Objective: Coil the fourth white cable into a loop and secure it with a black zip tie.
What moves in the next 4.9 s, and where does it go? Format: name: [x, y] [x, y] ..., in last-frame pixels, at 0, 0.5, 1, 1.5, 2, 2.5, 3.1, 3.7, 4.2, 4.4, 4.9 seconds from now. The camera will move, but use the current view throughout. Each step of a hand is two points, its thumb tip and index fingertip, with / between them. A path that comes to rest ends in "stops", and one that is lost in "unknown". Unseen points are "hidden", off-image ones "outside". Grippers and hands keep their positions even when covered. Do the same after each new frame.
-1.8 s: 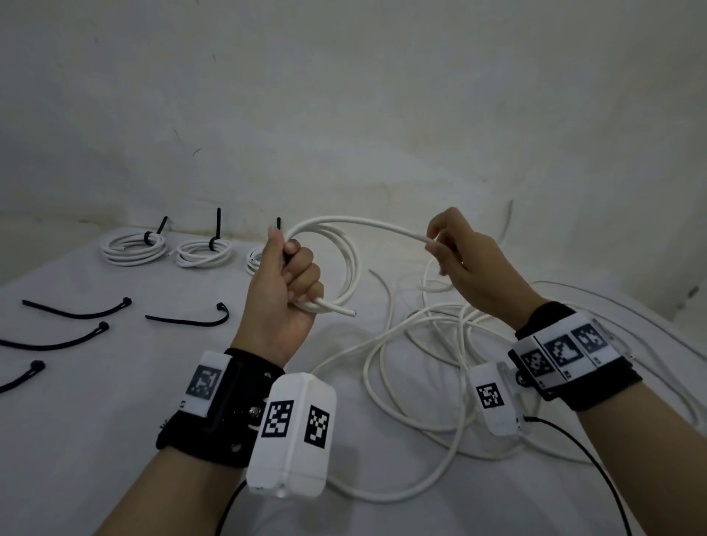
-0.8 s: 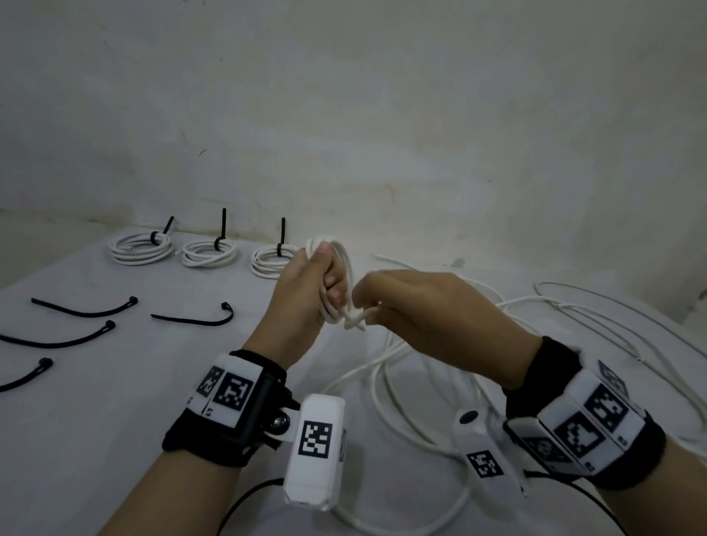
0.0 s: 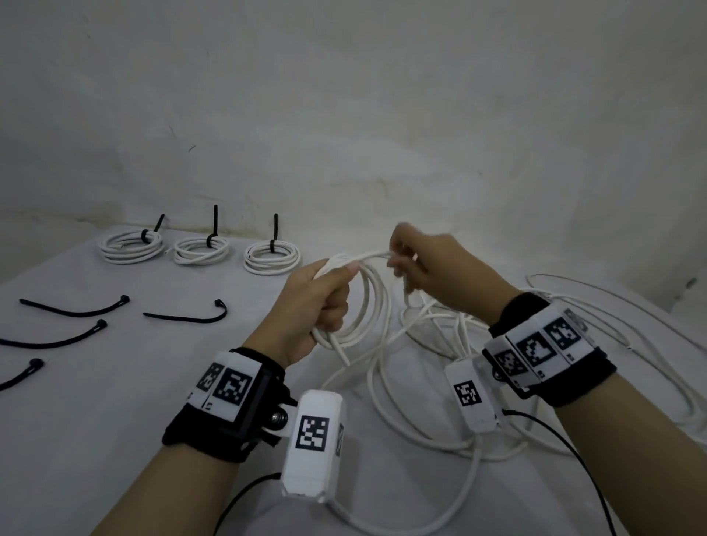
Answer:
white cable: [370, 301] [348, 271] [348, 264] [315, 250] [317, 256] [382, 306] [371, 297] [365, 288] [366, 288] [367, 283] [400, 252]
left hand: [354, 264]/[335, 281] [291, 225]/[298, 252] [279, 219]/[292, 247] [239, 218]/[253, 239] [262, 213]/[289, 237] [370, 249]/[374, 285] [368, 303]/[351, 284] [355, 245]/[366, 245] [347, 242]/[360, 261] [344, 238]/[358, 255] [358, 271]/[372, 335]
right hand: [388, 256]/[397, 256] [400, 254]/[397, 260] [441, 235]/[448, 226] [459, 272]/[438, 246] [410, 311]/[379, 329] [367, 268]/[378, 259] [378, 272]/[355, 245] [385, 257]/[361, 250] [371, 256]/[364, 258] [393, 218]/[377, 268] [454, 192]/[460, 243]

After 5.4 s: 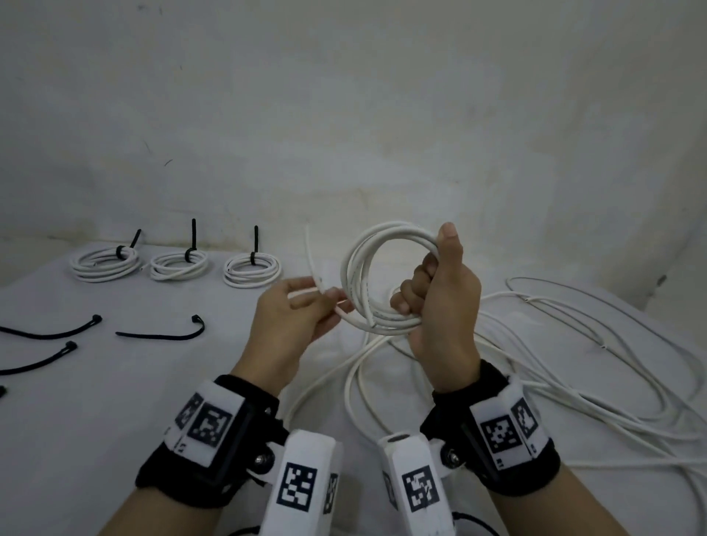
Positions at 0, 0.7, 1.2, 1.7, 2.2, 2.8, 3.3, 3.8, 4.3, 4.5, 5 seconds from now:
white cable: [381, 276] [378, 298] [363, 306] [362, 305] [360, 310] [356, 309] [353, 311] [354, 308] [358, 315] [359, 311] [355, 302]
left hand: [333, 289]/[326, 281] [357, 267]/[383, 267] [340, 286]/[357, 264] [344, 282]/[359, 255] [346, 288]/[359, 279] [340, 282]/[355, 291] [345, 294]/[355, 304] [335, 283]/[351, 292] [346, 288]/[367, 295] [350, 282]/[366, 295] [343, 254]/[349, 289]
right hand: [445, 225]/[440, 277] [427, 245]/[421, 292] [400, 250]/[401, 300] [404, 247]/[403, 298] [398, 251]/[382, 280] [404, 251]/[378, 291] [397, 250]/[382, 284] [374, 262]/[376, 244] [380, 271]/[386, 268] [386, 267]/[395, 266] [387, 257]/[401, 276]

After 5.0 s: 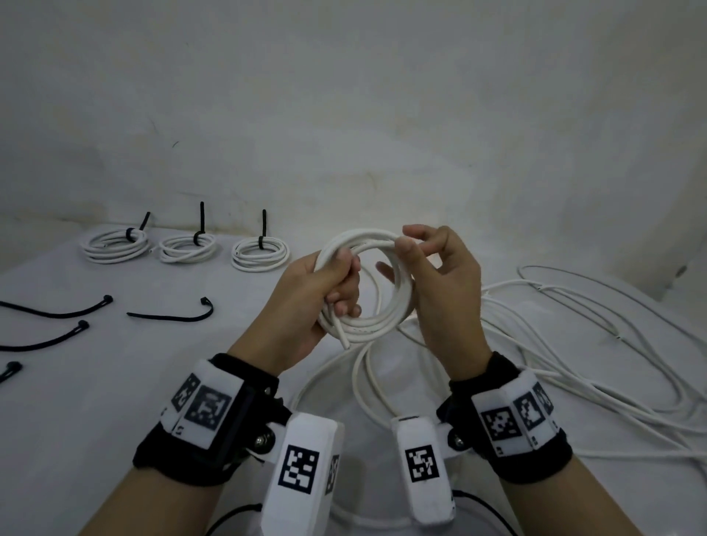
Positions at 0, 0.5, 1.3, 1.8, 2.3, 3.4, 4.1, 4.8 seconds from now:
white cable: [365, 285] [360, 293] [362, 289] [362, 304] [377, 289] [354, 303] [361, 305] [373, 303]
black zip tie: [177, 318] [177, 318] [177, 318] [177, 318] [177, 318] [177, 318] [219, 298] [305, 258]
left hand: [354, 236]/[359, 271] [327, 234]/[352, 275] [322, 227]/[345, 274] [363, 282]/[355, 253] [335, 243]/[375, 279] [311, 239]/[336, 284] [203, 316]/[202, 311] [326, 271]/[319, 265]
right hand: [398, 240]/[413, 259] [380, 262]/[360, 267] [377, 256]/[363, 246] [370, 275]/[360, 253] [392, 258]/[379, 238] [385, 256]/[388, 289] [389, 260]/[393, 293] [410, 265]/[405, 296]

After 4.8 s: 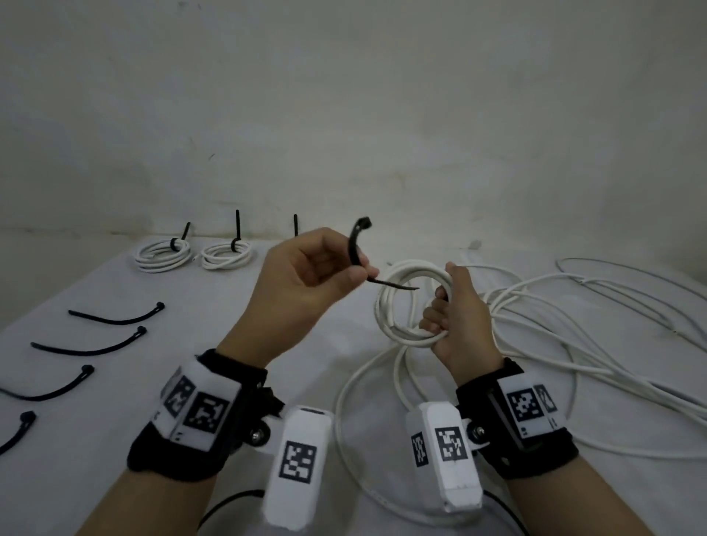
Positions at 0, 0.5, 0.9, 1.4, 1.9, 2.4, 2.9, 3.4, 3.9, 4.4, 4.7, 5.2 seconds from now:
white cable: [411, 303] [402, 310] [389, 303] [383, 310] [391, 333] [391, 341] [388, 333] [392, 333] [393, 335] [394, 341] [390, 343] [383, 342]
black zip tie: [358, 263] [417, 262] [391, 252] [365, 249] [398, 273] [404, 279] [395, 278] [399, 281] [401, 282] [403, 290] [403, 293] [401, 300]
left hand: [371, 273]/[364, 268] [409, 282]/[403, 275] [403, 276]/[369, 237] [381, 264]/[379, 269] [405, 292]/[398, 292] [412, 306]/[396, 303] [409, 290]/[392, 259] [411, 296]/[396, 265] [411, 294]/[397, 269] [414, 302]/[397, 283] [414, 309]/[393, 287] [418, 315]/[394, 293]
right hand: [447, 263]/[445, 294] [424, 252]/[431, 279] [413, 253]/[421, 282] [401, 261]/[374, 270] [419, 264]/[426, 247] [415, 265]/[421, 256] [407, 278]/[407, 274] [409, 282]/[406, 275] [409, 283]/[406, 272] [413, 292]/[405, 286] [407, 289]/[409, 281] [396, 280]/[404, 286]

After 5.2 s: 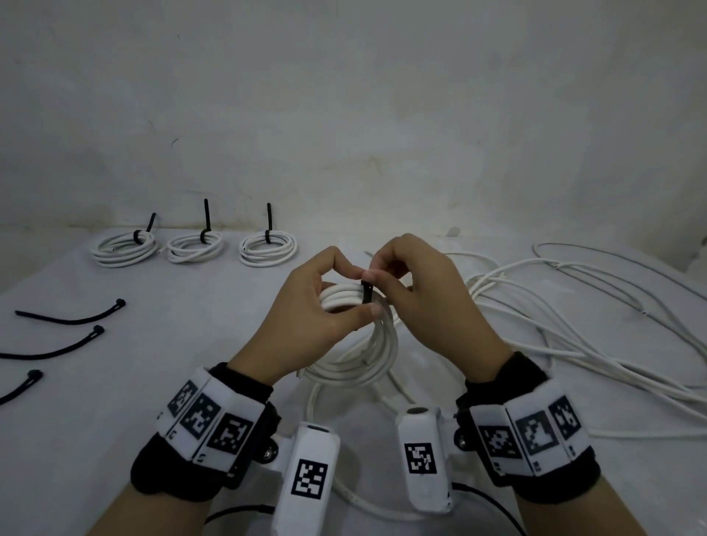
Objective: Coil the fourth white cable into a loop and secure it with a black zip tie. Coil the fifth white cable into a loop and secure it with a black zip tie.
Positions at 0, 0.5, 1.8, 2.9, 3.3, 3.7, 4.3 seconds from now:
white cable: [353, 335] [359, 348] [342, 318] [359, 311] [378, 287] [332, 254] [336, 250]
black zip tie: [368, 291] [380, 301] [334, 242] [360, 246] [392, 225] [340, 214] [335, 229]
left hand: [389, 306]/[364, 283] [391, 317]/[368, 297] [329, 250]/[334, 260] [344, 284]/[347, 268] [353, 280]/[359, 257] [308, 248]/[313, 238] [351, 240]/[309, 235]
right hand: [367, 269]/[375, 276] [373, 280]/[388, 276] [345, 293]/[340, 245] [371, 282]/[358, 269] [397, 252]/[388, 247] [384, 315]/[376, 304] [374, 346]/[364, 317]

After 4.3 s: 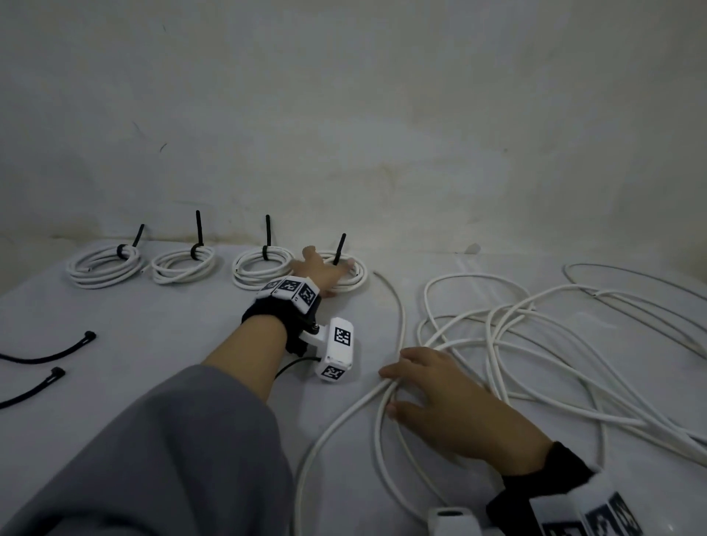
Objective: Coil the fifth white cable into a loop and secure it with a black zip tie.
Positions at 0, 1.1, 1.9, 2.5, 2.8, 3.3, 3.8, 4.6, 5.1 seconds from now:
black zip tie: [339, 250] [353, 257] [353, 257] [353, 257] [353, 257] [353, 257] [353, 257] [353, 257] hidden
white cable: [503, 320] [459, 317] [542, 236] [554, 182] [496, 235] [555, 112] [421, 153] [379, 247] [422, 247]
left hand: [358, 261]/[311, 252] [438, 321]/[441, 321] [499, 289]/[511, 309] [467, 198]/[469, 228] [530, 239]/[506, 261] [357, 224]/[353, 260] [325, 177]/[321, 215] [299, 144]/[298, 150] [403, 191]/[428, 240]
right hand: [381, 401]/[371, 361] [516, 314]/[508, 328] outside outside [609, 267]/[582, 270] outside [579, 193]/[549, 190] [492, 323]/[477, 329] [494, 246]/[464, 258]

